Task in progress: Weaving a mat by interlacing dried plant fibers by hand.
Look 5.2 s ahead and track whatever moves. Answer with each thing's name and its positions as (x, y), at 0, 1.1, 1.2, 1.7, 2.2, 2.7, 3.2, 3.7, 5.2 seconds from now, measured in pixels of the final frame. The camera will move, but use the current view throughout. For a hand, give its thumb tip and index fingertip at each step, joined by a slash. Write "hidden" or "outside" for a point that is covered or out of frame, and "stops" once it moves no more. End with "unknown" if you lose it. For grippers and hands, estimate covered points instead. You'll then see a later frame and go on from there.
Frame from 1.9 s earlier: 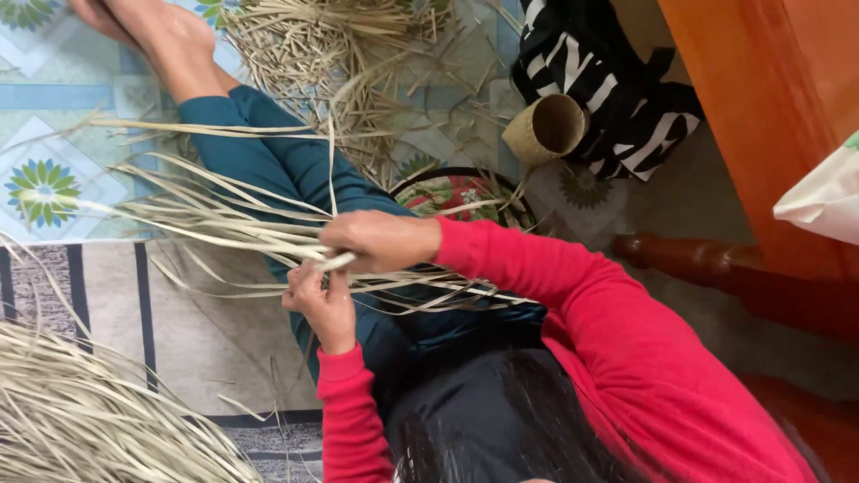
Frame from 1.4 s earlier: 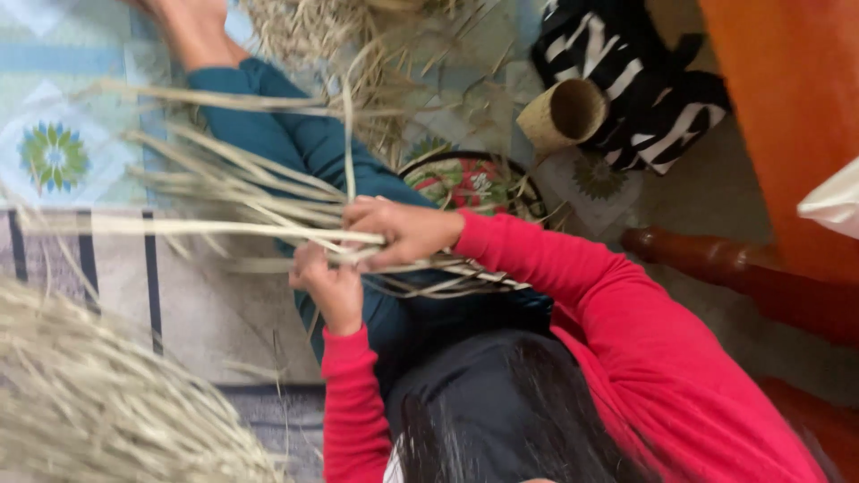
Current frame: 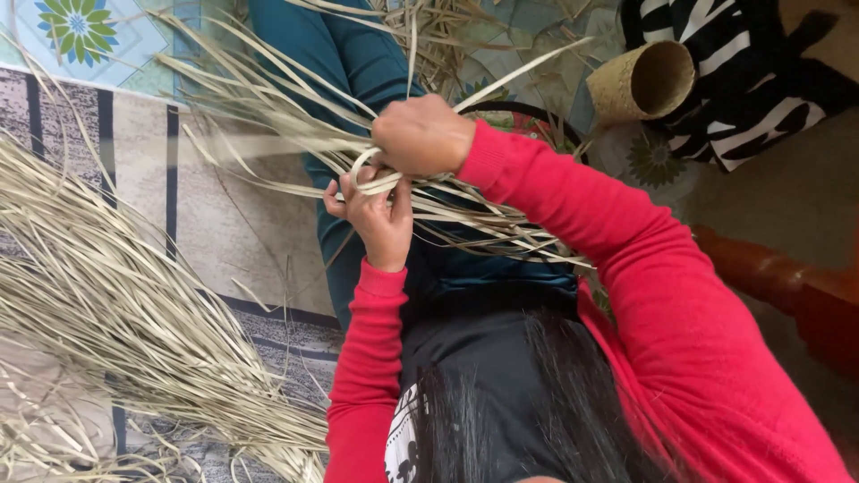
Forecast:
partly woven bunch of dried fiber strips: (396, 181) (405, 181) (405, 181) (414, 188) (401, 173) (408, 179) (414, 172) (422, 177) (420, 187)
left hand: (403, 166)/(406, 177) (399, 171)/(396, 177) (402, 170)/(398, 174) (422, 171)/(412, 173) (414, 164)/(404, 166) (402, 161)/(400, 157) (404, 164)/(398, 163) (408, 158)/(406, 160) (419, 170)/(409, 171)
right hand: (383, 159)/(401, 149) (417, 181)/(423, 167) (421, 176)/(429, 164) (419, 185)/(429, 182) (383, 154)/(399, 142) (417, 173)/(420, 161) (427, 146)/(424, 135) (425, 164)/(424, 157) unknown

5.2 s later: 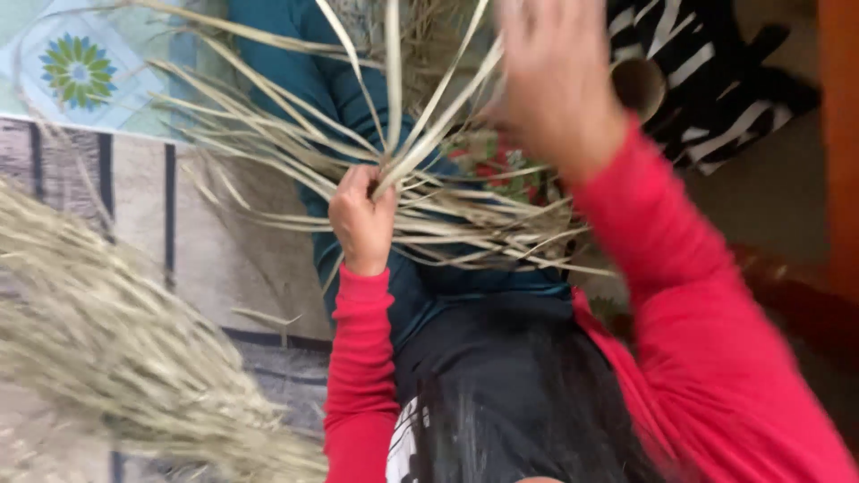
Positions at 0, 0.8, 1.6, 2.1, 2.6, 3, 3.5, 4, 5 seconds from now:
partly woven bunch of dried fiber strips: (396, 195) (392, 213) (356, 212) (356, 210) (359, 218) (361, 213) (369, 205) (367, 207) (381, 194)
left hand: (394, 179)/(384, 180) (205, 130)/(202, 131) (365, 239)/(355, 237) (362, 238)/(358, 226) (372, 239)/(363, 237) (366, 226)/(369, 232) (365, 222)/(364, 229) (365, 220)/(368, 224) (383, 211)/(383, 211)

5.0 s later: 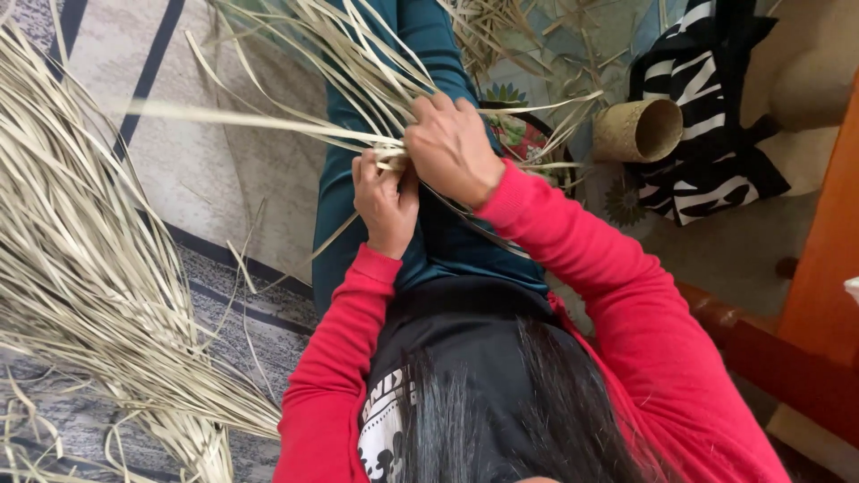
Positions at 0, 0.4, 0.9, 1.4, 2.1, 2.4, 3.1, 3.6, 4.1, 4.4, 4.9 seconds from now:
partly woven bunch of dried fiber strips: (416, 145) (430, 149) (435, 146) (439, 147) (454, 152) (436, 149) (428, 145) (422, 148) (429, 155) (417, 153) (437, 153)
left hand: (414, 163)/(415, 163) (416, 162)/(412, 162) (417, 156)/(417, 166) (426, 156)/(424, 163) (424, 159)/(427, 149) (420, 147)/(417, 156) (302, 59)/(293, 78) (387, 168)/(374, 165) (387, 167)/(385, 171) (377, 165)/(376, 170) (408, 189)/(401, 184)
right hand: (417, 138)/(423, 143) (425, 169)/(431, 168) (433, 186)/(442, 177) (445, 173)/(461, 171) (488, 150)/(474, 73) unknown

